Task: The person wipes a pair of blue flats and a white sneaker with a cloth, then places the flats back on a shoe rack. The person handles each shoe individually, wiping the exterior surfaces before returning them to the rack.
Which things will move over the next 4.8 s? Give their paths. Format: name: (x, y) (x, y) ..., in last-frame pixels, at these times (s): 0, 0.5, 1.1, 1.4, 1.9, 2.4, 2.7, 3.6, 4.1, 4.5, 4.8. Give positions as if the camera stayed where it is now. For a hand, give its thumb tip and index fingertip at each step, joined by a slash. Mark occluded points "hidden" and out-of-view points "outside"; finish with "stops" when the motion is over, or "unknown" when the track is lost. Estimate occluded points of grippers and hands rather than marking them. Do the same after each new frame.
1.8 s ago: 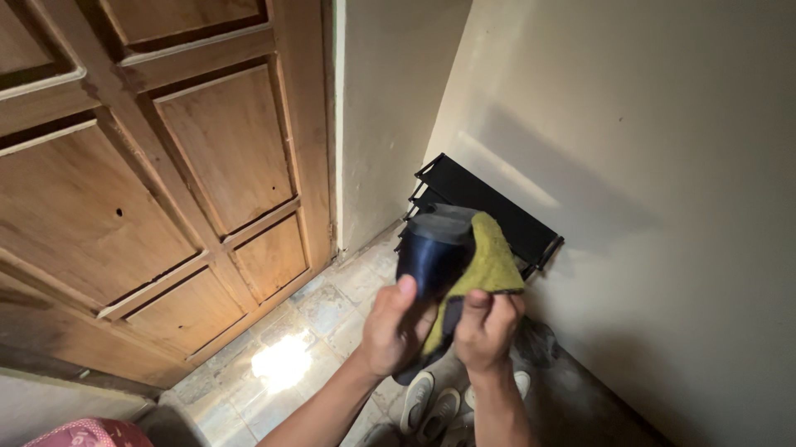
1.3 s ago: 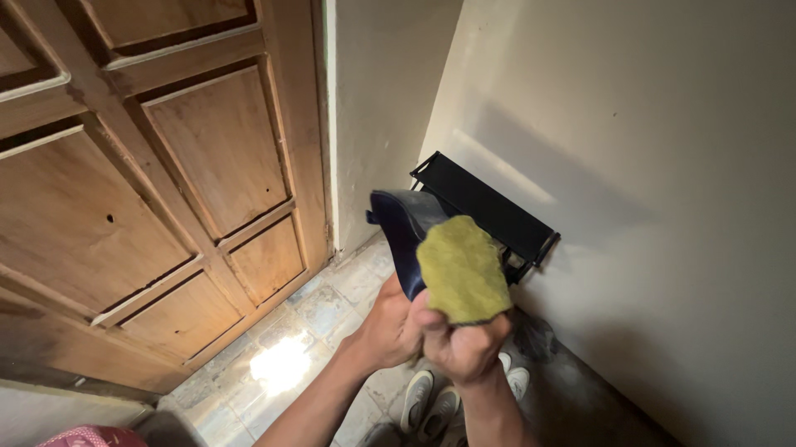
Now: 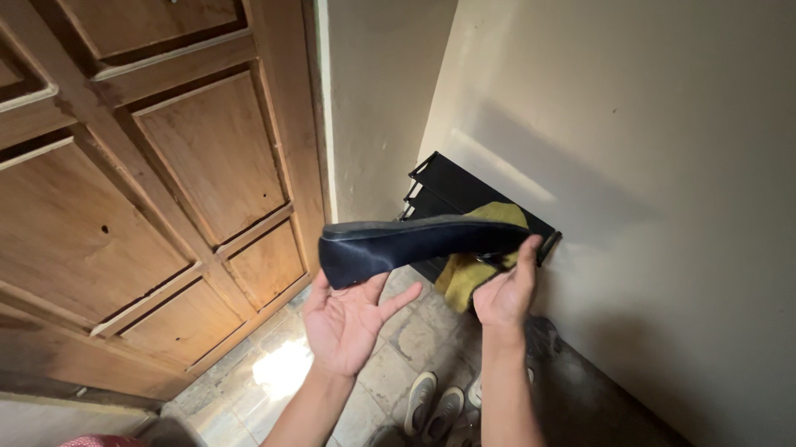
navy flat shoe with buckle: (420, 241) (457, 253) (390, 299) (386, 296) (422, 321) (421, 327) (417, 317) (416, 307) (417, 304) (427, 282) (420, 280)
yellow-green cloth: (475, 263) (511, 277) (460, 265) (482, 292) (464, 346) (451, 299) (449, 285) (432, 303) (444, 278) (435, 319) (429, 327)
left hand: (322, 262)/(349, 240) (346, 294)/(388, 327) (354, 247)/(421, 267) (354, 247)/(418, 264) (386, 269)/(439, 280) (395, 289)/(444, 291) (391, 286)/(441, 286) (373, 273)/(436, 274) (381, 278)/(433, 275) (377, 267)/(435, 275) (373, 258)/(434, 261)
right hand: (536, 242)/(512, 217) (520, 190)/(517, 192) (482, 207)/(459, 214) (531, 325)/(513, 302) (457, 352)/(458, 324) (419, 320)/(417, 307) (416, 314)/(415, 309) (416, 352)/(421, 358) (417, 303)/(419, 300) (417, 379)/(418, 381) (428, 384)/(422, 385)

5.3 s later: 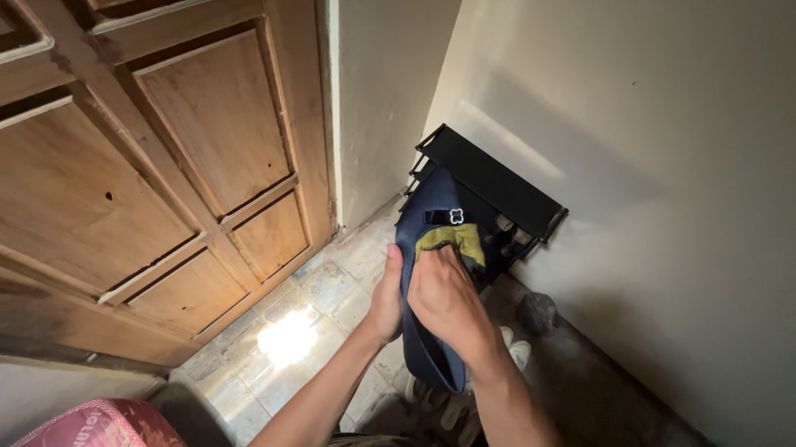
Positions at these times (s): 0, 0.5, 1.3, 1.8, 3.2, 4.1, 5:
navy flat shoe with buckle: (425, 271) (422, 247) (429, 228) (429, 226) (437, 208) (421, 190) (406, 220)
yellow-green cloth: (450, 241) (430, 278) (434, 284) (423, 310) (423, 297) (418, 290) (456, 284)
left hand: (387, 246)/(436, 245) (373, 233)/(432, 235) (378, 214)/(441, 219) (374, 206)/(432, 202) (380, 195)/(425, 170) (377, 188)/(403, 160) (347, 198)/(390, 187)
right hand: (420, 261)/(420, 261) (413, 332)/(413, 333) (386, 332)/(420, 321) (353, 352)/(408, 345) (379, 349)/(418, 319) (398, 322)/(404, 308) (453, 299)/(461, 272)

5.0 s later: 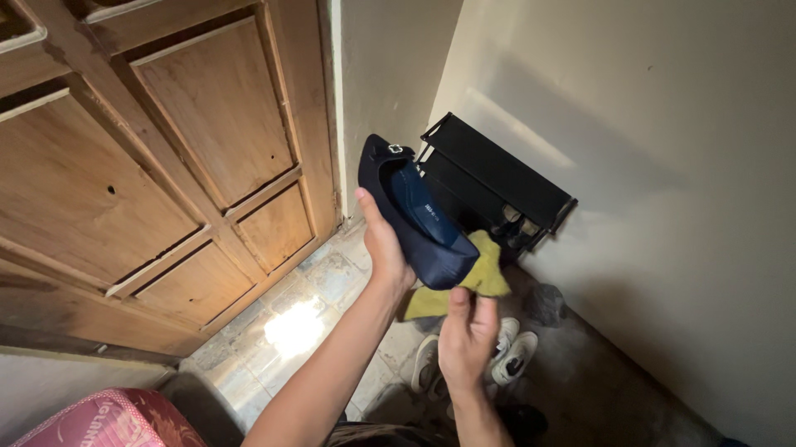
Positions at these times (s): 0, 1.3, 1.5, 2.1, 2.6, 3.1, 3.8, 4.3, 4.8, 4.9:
navy flat shoe with buckle: (415, 214) (354, 259) (359, 282) (406, 282) (435, 272) (445, 262) (469, 261) (479, 252) stops
yellow-green cloth: (466, 279) (404, 302) (394, 325) (427, 305) hidden hidden (439, 306) (441, 296) (449, 281) (451, 279)
left hand: (355, 190)/(399, 179) (324, 235)/(372, 246) (333, 258)/(376, 272) (376, 270)/(413, 285) (405, 267)/(434, 278) (417, 281)/(432, 296) (447, 284)/(450, 278) (459, 273)/(462, 257) (467, 264)/(469, 241) (473, 264)/(472, 240)
right hand: (463, 296)/(472, 267) (436, 276)/(417, 266) (415, 303)/(409, 294) (435, 305)/(438, 304) (417, 307)/(441, 296) (430, 287)/(445, 285) (456, 270)/(472, 272) (470, 251)/(486, 255) (473, 256)/(490, 256) (483, 262)/(495, 263)

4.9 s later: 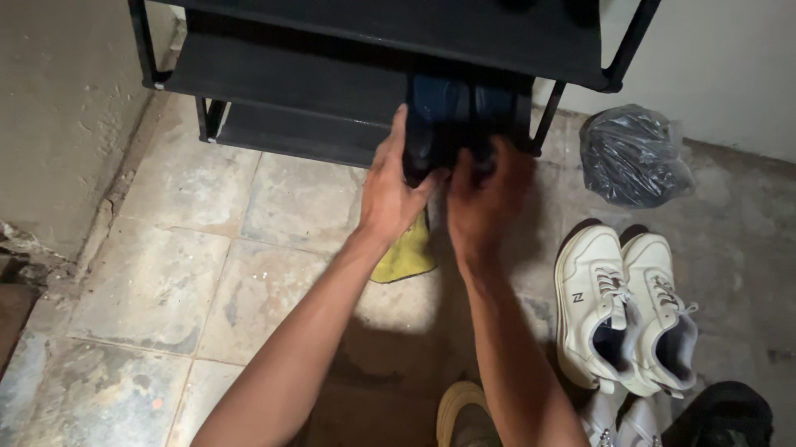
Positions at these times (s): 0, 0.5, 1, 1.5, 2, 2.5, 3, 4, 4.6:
navy flat shoe with buckle: (435, 118) (443, 110) (445, 109) (449, 113) (445, 118) (448, 118) (449, 119) (347, 408) (347, 408)
navy flat shoe with buckle: (495, 114) (499, 116) (499, 114) (498, 116) (500, 125) (507, 126) (508, 129) outside outside
yellow-green cloth: (404, 255) (415, 241) (416, 239) (412, 237) (413, 239) (414, 243) (416, 242) (436, 367) hidden
left hand: (435, 177)/(394, 104) (445, 154)/(427, 110) (448, 153)/(425, 103) (451, 150)/(430, 105) (453, 152)/(428, 107) (454, 153)/(423, 108) (454, 152)/(425, 106) (479, 276)/(465, 224) outside/(501, 435)
right hand: (459, 152)/(496, 132) (473, 158)/(513, 126) (469, 155)/(511, 120) (475, 156)/(513, 124) (473, 151)/(511, 122) (471, 149)/(514, 124) (473, 147)/(517, 121) (499, 270)/(512, 238) outside

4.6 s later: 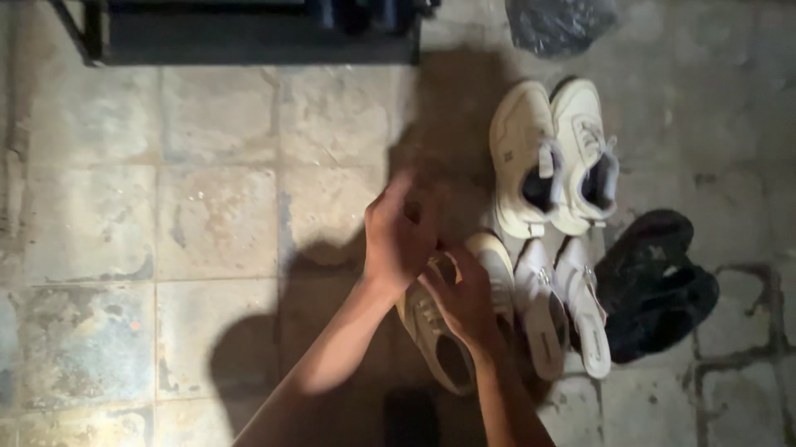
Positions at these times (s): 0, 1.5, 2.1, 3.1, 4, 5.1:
yellow-green cloth: hidden (438, 381) outside hidden hidden hidden
pale canvas sneaker with cream sole: (435, 329) (403, 313) outside hidden hidden hidden
left hand: (436, 194)/(429, 179) (388, 330)/(376, 309) outside unknown
right hand: (422, 268)/(431, 236) (455, 350)/(457, 345) outside unknown

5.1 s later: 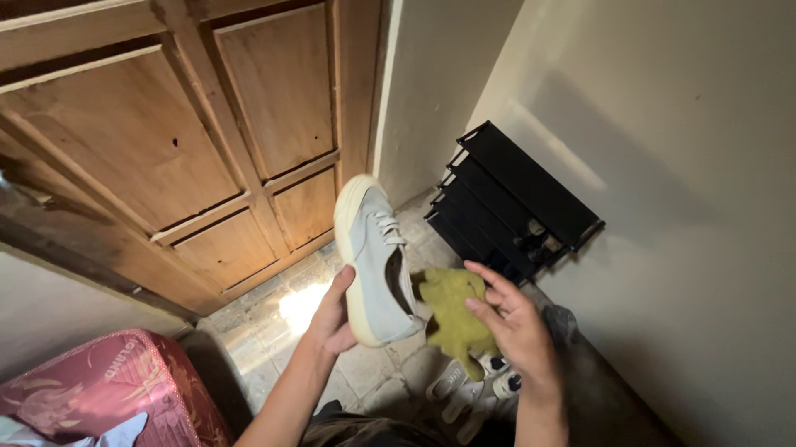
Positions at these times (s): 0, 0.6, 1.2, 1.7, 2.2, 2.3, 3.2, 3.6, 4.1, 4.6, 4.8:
yellow-green cloth: (455, 313) (457, 320) (433, 302) (411, 300) (478, 248) (486, 245) (491, 252) (511, 229) (464, 290) (464, 274) (473, 282)
pale canvas sneaker with cream sole: (377, 261) (371, 251) (424, 201) (413, 188) (396, 186) (391, 195) (369, 233) (434, 285) (375, 275) (399, 246) (413, 233)
left hand: (347, 269)/(383, 263) (337, 257)/(381, 245) (396, 192)/(425, 190) (374, 191)/(419, 187) (366, 203)/(396, 196) (361, 215)/(395, 207) (342, 261)/(377, 243) (409, 282)/(443, 278) (345, 274)/(389, 260) (361, 261)/(414, 244) (377, 243)/(420, 234)
right hand: (473, 301)/(468, 266) (480, 284)/(473, 272) (477, 276)/(464, 264) (435, 289)/(427, 268) (517, 237)/(525, 228) (520, 232)/(532, 217) (526, 204)/(518, 197) (523, 176)/(512, 170) (475, 239)/(469, 233) (464, 244)/(456, 235) (464, 257)/(459, 234)

